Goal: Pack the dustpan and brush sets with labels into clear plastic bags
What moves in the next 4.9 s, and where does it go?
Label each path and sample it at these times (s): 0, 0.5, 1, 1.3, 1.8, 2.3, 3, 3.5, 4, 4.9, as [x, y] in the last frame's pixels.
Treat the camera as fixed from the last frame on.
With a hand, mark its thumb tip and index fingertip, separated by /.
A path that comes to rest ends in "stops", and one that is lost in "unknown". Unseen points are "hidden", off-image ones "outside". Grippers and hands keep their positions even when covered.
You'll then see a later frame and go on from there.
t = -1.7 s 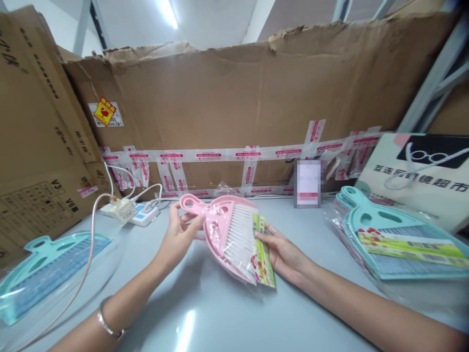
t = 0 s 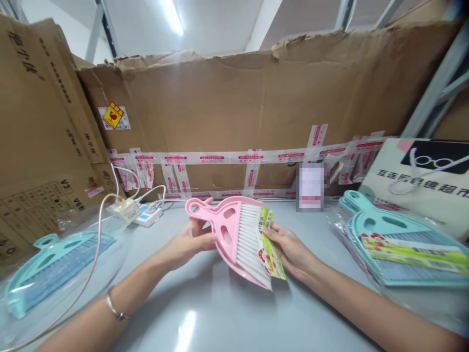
pink dustpan: [232, 238] [231, 252] [156, 232] [172, 233] [177, 229] stops
pink brush with white bristles: [237, 233] hidden [219, 228] [222, 236] [226, 251] stops
green and yellow label card: [270, 245] [291, 235] stops
teal dustpan: [403, 244] [403, 244] [403, 244] [403, 244] [399, 238] [410, 239] [230, 229] [238, 228] [257, 222] [249, 247]
teal brush with blue bristles: [396, 234] [396, 234] [396, 234] [396, 234] [390, 230] [398, 230] [228, 222] [237, 221] [254, 216] [249, 237]
green and yellow label card: [414, 252] [414, 252] [414, 252] [414, 252] [397, 250] [425, 252] [241, 236] [251, 234] [267, 225] [284, 262]
clear plastic bag: [408, 249] [408, 249] [408, 249] [408, 249] [406, 246] [419, 245] [245, 228] [243, 226] [106, 192] [83, 212]
left hand: [219, 234]/[221, 212] [222, 259]/[223, 233] [166, 226]/[163, 224] [152, 250]/[166, 250] [158, 236]/[173, 223] [163, 233]/[175, 227] [218, 229]/[213, 217] [221, 234]/[206, 244] [107, 188]/[86, 195] [231, 229]/[225, 209]
right hand: [258, 229]/[257, 225] [231, 251]/[225, 237] [235, 238]/[233, 241] [227, 245]/[221, 248] [378, 266]/[388, 233] [381, 258]/[374, 251] [252, 273]/[237, 271] [258, 227]/[260, 224] [275, 224]/[280, 222] [252, 234]/[247, 218]

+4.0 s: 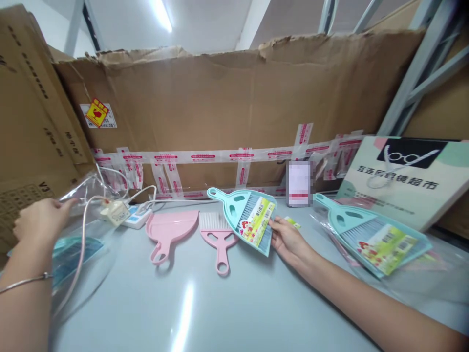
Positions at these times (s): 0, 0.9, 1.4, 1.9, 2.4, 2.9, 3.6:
teal dustpan: [248, 219] [238, 243] [162, 198] [173, 212] [181, 222] stops
teal brush with blue bristles: [244, 213] [238, 233] [229, 200] [225, 230] stops
green and yellow label card: [256, 221] [270, 256] stops
clear plastic bag: [89, 194] [61, 215] stops
teal dustpan: [372, 236] [372, 236] [372, 236] [372, 236] [365, 223] [202, 215] [250, 211]
teal brush with blue bristles: [359, 226] [359, 226] [359, 226] [359, 226] [358, 217] [200, 211] [246, 208]
green and yellow label card: [387, 247] [387, 247] [387, 247] [387, 247] [377, 234] [218, 217] [279, 218]
clear plastic bag: [383, 245] [383, 245] [383, 245] [383, 245] [376, 228] [212, 214] [139, 170]
left hand: [90, 190]/[67, 198] [221, 226]/[215, 207] [154, 211]/[145, 204] unknown
right hand: [264, 220]/[269, 218] [242, 231]/[237, 216] [235, 215]/[229, 213] [286, 217]/[277, 209] [371, 244]/[359, 238] [235, 240]/[230, 222] [269, 214]/[271, 209]

